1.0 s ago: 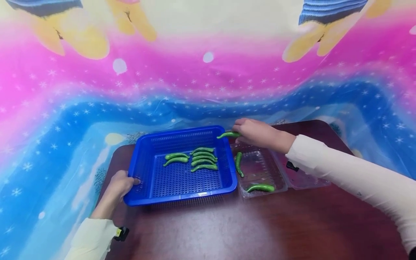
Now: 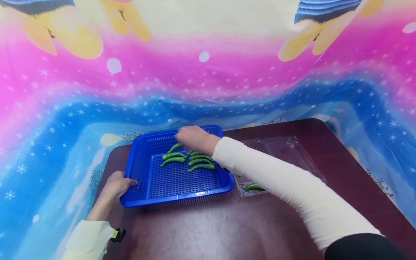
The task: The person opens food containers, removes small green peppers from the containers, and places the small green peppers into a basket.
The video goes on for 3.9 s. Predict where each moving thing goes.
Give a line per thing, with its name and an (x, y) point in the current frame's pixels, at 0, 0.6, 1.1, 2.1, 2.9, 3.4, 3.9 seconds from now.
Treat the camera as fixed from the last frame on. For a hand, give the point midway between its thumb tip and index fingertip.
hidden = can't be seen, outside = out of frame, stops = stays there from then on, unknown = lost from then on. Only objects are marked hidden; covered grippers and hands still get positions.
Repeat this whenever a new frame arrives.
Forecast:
small green pepper: (175, 147) (164, 163) (165, 167) (173, 167) stops
right hand: (184, 147) (171, 159) (170, 163) (174, 163) (234, 134) (242, 153) (238, 157)

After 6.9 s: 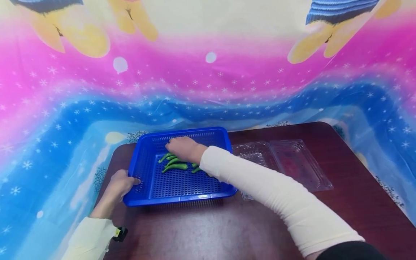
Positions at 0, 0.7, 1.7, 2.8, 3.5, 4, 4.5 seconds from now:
small green pepper: (168, 156) (164, 174) (175, 169) stops
small green pepper: (263, 191) (263, 191) (263, 191) (257, 188) (255, 181) (243, 141) (205, 140)
right hand: (174, 153) (172, 170) (191, 154) (261, 188) (262, 182) (252, 147) (216, 143)

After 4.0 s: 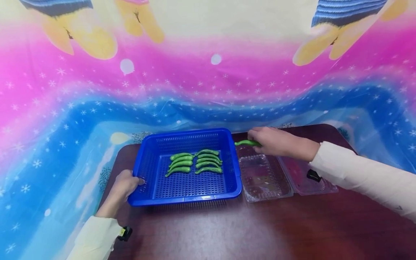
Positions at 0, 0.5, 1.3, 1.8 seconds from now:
small green pepper: (248, 142) (210, 141) (174, 167) (165, 181)
right hand: (256, 148) (220, 145) (180, 167) (174, 178)

